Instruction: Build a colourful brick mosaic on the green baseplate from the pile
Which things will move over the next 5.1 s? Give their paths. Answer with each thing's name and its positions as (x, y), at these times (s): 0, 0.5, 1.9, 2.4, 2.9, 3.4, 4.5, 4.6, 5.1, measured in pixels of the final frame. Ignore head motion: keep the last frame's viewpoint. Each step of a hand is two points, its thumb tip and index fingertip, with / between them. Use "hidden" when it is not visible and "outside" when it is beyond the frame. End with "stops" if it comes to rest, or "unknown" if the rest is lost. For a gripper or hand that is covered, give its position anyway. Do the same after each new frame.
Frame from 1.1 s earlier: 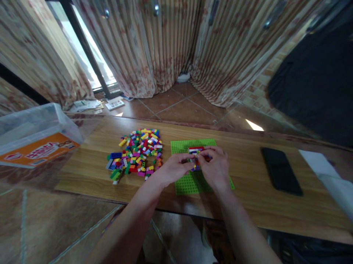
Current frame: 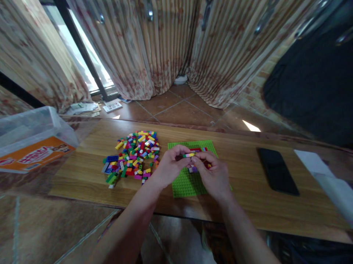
small yellow brick: (190, 155) (191, 155) hidden (186, 164) (186, 157) (191, 155) (194, 161) stops
small yellow brick: hidden hidden hidden hidden hidden (189, 160) (184, 166) stops
left hand: (194, 160)/(191, 155) (195, 161)/(192, 155) (185, 173)/(196, 164) (185, 171)/(192, 165) (187, 157)/(187, 161) (194, 157)/(192, 158) (188, 161)/(189, 164) (189, 162)/(191, 166) (187, 163)/(195, 163)
right hand: (194, 158)/(191, 161) (196, 158)/(192, 159) (195, 155)/(194, 157) (193, 154)/(194, 159) (194, 156)/(191, 156) (193, 157)/(190, 161) (197, 162)/(198, 166) (196, 162)/(196, 165) (196, 160)/(195, 162)

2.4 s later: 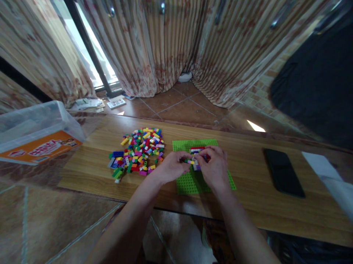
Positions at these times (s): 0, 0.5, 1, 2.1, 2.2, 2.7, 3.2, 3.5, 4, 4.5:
small yellow brick: (191, 162) (192, 155) (198, 153) (200, 159) stops
small yellow brick: hidden hidden (194, 157) (189, 164) (188, 165) (190, 166) stops
left hand: (189, 169)/(196, 163) (192, 155)/(192, 159) (200, 155)/(197, 156) (193, 159)/(194, 162) (193, 160)/(195, 164) (192, 161)/(200, 161) (192, 162)/(200, 163) stops
right hand: (197, 152)/(198, 157) (199, 154)/(196, 154) (198, 155)/(195, 159) (202, 160)/(203, 164) (201, 160)/(201, 163) (201, 158)/(199, 160) (200, 156)/(203, 158) (200, 160)/(202, 161) (201, 159)/(203, 161) (198, 153)/(204, 154)

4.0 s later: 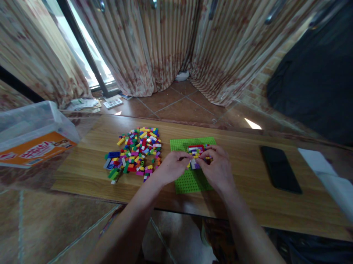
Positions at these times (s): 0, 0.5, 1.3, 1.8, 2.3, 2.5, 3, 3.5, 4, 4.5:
small yellow brick: (188, 165) (189, 165) (185, 157) (188, 157) (191, 161) stops
left hand: (190, 160)/(196, 163) (190, 160)/(196, 164) (182, 156)/(188, 155) (190, 154)/(192, 152) (198, 157)/(194, 156) (195, 156)/(193, 156) (194, 158)/(194, 159) stops
right hand: (198, 157)/(200, 160) (196, 152)/(201, 153) (208, 148)/(207, 149) (196, 154)/(194, 152) (196, 157)/(194, 159) (211, 153)/(206, 154) (213, 160)/(211, 162) (208, 160)/(205, 161) (211, 157)/(211, 158) (208, 158)/(210, 159)

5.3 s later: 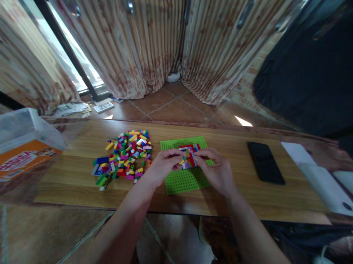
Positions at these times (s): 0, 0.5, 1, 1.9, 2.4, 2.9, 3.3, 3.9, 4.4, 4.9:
small yellow brick: (182, 162) (185, 163) (181, 158) (180, 158) (180, 158) (180, 158) (183, 159) (190, 157) (198, 156) (201, 160)
left hand: (186, 159)/(186, 158) (190, 160)/(190, 158) (183, 158)/(185, 156) (182, 158)/(184, 156) (182, 158)/(184, 157) (182, 159)/(184, 156) (187, 162)/(187, 157) (193, 162)/(190, 157) (192, 163)/(191, 158) (186, 161)/(185, 156)
right hand: (196, 157)/(193, 157) (193, 158)/(189, 158) (201, 159)/(198, 160) (200, 159)/(196, 161) (201, 155)/(202, 157) (198, 155)/(201, 158) (199, 155)/(200, 158) (192, 160)/(189, 163) (199, 158)/(196, 161) (202, 162)/(201, 165)

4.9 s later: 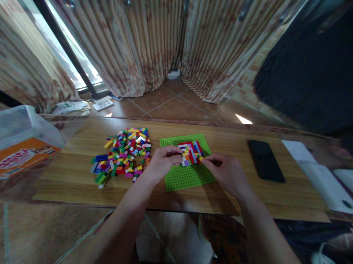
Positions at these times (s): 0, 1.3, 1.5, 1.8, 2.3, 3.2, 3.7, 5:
small dark brick: hidden hidden hidden hidden hidden (193, 159) (200, 159) (201, 157)
left hand: (185, 159)/(185, 154) (185, 162)/(187, 156) (182, 162)/(184, 155) (181, 162)/(184, 155) (183, 160)/(183, 154) (193, 163)/(192, 157) (190, 161)/(190, 159) (188, 161)/(188, 159)
right hand: (202, 160)/(201, 163) (202, 160)/(199, 164) (201, 161)/(198, 166) (200, 162)/(198, 168) (205, 160)/(200, 160) (196, 163)/(192, 159) (202, 162)/(198, 159) (203, 154)/(203, 156)

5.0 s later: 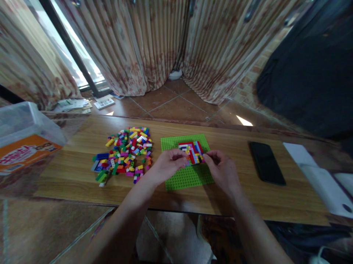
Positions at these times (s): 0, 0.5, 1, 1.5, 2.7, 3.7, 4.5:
green baseplate with brick mosaic: (186, 162) (186, 162) (186, 162) (188, 161) (198, 165) (193, 167) (198, 165)
long blue brick: (103, 155) (103, 155) (103, 155) (103, 155) (103, 155) (94, 156) (183, 157)
left hand: (190, 161)/(189, 160) (188, 159)/(188, 159) (174, 153)/(176, 145) unknown
right hand: (204, 155)/(204, 157) (199, 155)/(203, 160) (210, 152)/(208, 151) (199, 161)/(202, 149) (201, 153)/(202, 148) (199, 153)/(197, 147) (203, 154)/(199, 150)

